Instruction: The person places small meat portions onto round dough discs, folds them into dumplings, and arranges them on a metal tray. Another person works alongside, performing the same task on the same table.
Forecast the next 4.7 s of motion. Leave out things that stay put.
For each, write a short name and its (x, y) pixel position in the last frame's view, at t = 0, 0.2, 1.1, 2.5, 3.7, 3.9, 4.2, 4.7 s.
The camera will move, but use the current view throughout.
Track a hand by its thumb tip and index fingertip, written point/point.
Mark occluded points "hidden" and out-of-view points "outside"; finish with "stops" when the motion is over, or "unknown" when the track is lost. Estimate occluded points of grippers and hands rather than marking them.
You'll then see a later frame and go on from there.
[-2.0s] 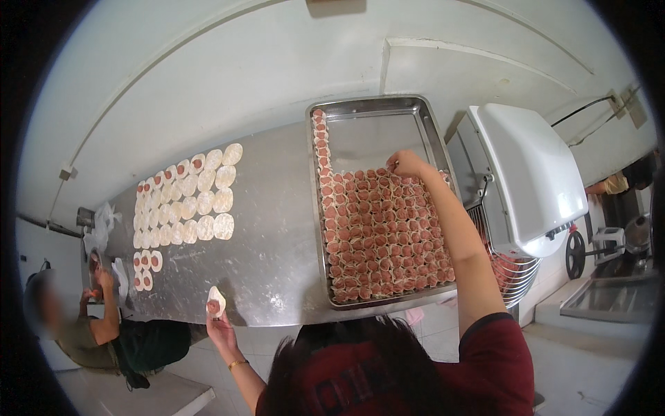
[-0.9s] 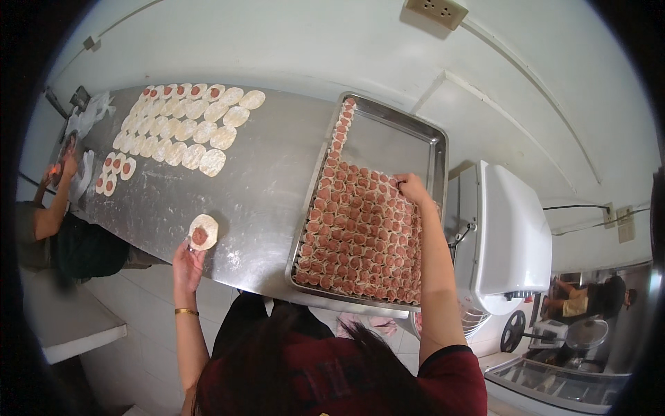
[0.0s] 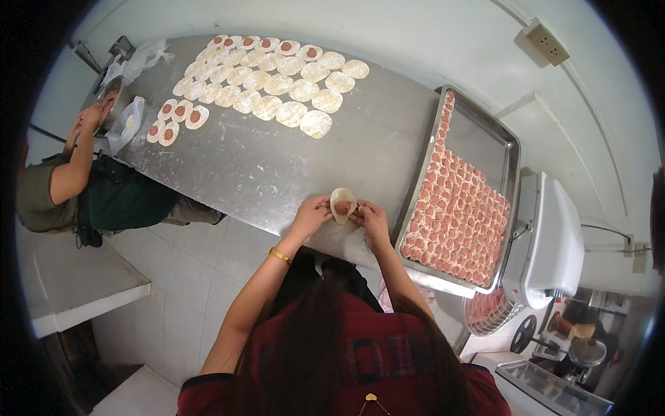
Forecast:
dough wrapper with meat filling: (342, 205) (342, 205) (351, 198) (355, 226) (360, 226) (357, 225) (358, 228) (378, 231)
left hand: (329, 206)/(336, 198) (332, 210)/(337, 198) (339, 208)/(340, 199) (354, 232)/(348, 221) (351, 228)/(355, 215) (350, 229)/(354, 215) (256, 171)/(253, 170) (172, 142)/(166, 155)
right hand: (356, 208)/(352, 201) (353, 212)/(352, 200) (361, 212)/(363, 199) (366, 228)/(361, 217) (366, 232)/(365, 219) (365, 235)/(363, 218) (364, 235)/(360, 222) (377, 240)/(381, 224)

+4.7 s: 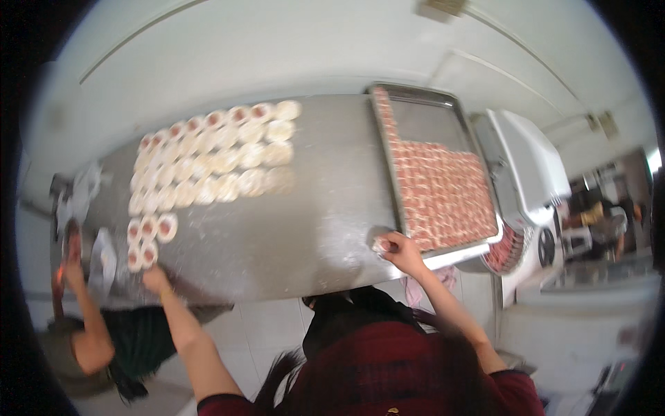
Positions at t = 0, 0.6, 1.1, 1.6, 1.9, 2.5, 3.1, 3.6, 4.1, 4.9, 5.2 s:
dough wrapper with meat filling: (382, 244) (460, 146) (436, 145) (436, 146) (434, 145) (438, 144) hidden hidden hidden hidden hidden
dough wrapper with meat filling: (149, 254) (199, 285) (253, 303) (276, 278) (284, 277) (305, 264) (328, 248) (347, 243) (347, 243) (359, 248) (361, 252)
left hand: (153, 260)/(154, 273) (190, 298)/(191, 286) (238, 321)/(237, 308) (257, 297)/(256, 286) (264, 296)/(265, 287) (283, 281)/(280, 273) (300, 256)/(299, 247) (324, 247)/(328, 239) (333, 252)/(331, 241) (340, 256)/(339, 251) (348, 258)/(343, 252)
right hand: (386, 253)/(381, 237) (460, 153)/(459, 142) (439, 147)/(433, 140) (441, 149)/(433, 144) (441, 147)/(431, 143) (445, 146)/(433, 142) (410, 146)/(406, 137) (348, 234)/(343, 233) (352, 247)/(347, 238) (358, 251)/(354, 240) (361, 251)/(354, 243)

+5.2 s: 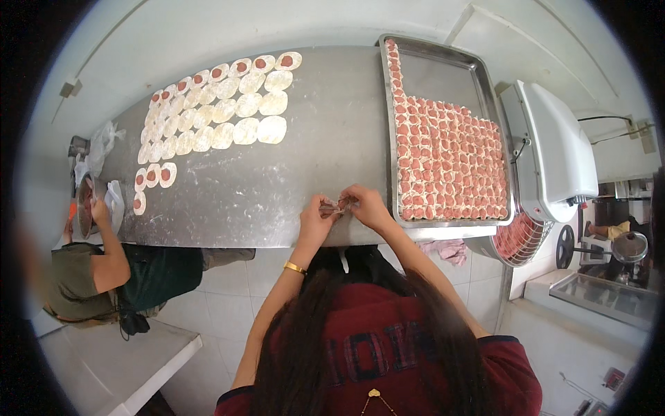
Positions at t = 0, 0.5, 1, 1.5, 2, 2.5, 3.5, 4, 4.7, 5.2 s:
dough wrapper with meat filling: (341, 206) (343, 204) (345, 202) (347, 201) (352, 201) (407, 180) (459, 106) (463, 107) (464, 107) hidden
dough wrapper with meat filling: (167, 175) (167, 175) (167, 175) (167, 175) (167, 175) (170, 173) (250, 233) (263, 227) (281, 223) (298, 205)
left hand: (335, 211)/(331, 204) (345, 209)/(340, 202) (344, 209)/(337, 200) (340, 207)/(339, 197) (205, 193)/(202, 192) (170, 181)/(170, 183) (232, 249)/(235, 236) (242, 244)/(246, 234) (262, 238)/(264, 230) (278, 213)/(284, 202)
right hand: (350, 205)/(343, 196) (354, 204)/(347, 196) (355, 202)/(349, 196) (359, 205)/(351, 188) (356, 206)/(350, 191) (407, 188)/(409, 174) (462, 111)/(455, 104) (465, 110)/(456, 104) (467, 109)/(458, 102) (465, 98)/(461, 86)

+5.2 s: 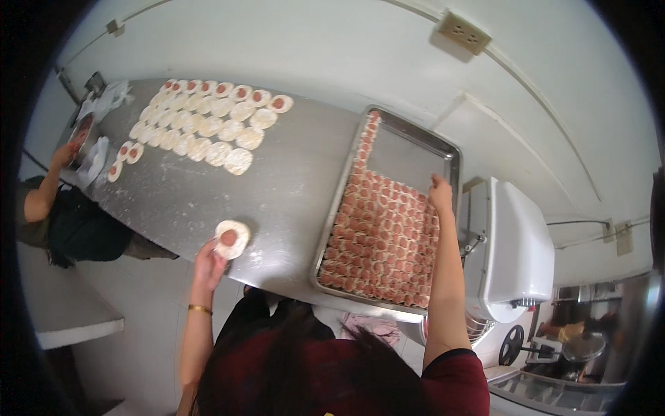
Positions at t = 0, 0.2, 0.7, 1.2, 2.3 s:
dough wrapper with meat filling: (231, 238) (244, 225) (251, 240) (252, 242) (261, 252)
left hand: (214, 238)/(224, 232) (229, 226)/(239, 216) (241, 238)/(247, 231) (248, 243)/(251, 235) (261, 258)/(257, 247)
right hand: (428, 187)/(429, 174) (338, 193)/(335, 184) (276, 240)/(272, 237) (269, 246)/(268, 238) (275, 257)/(274, 243)

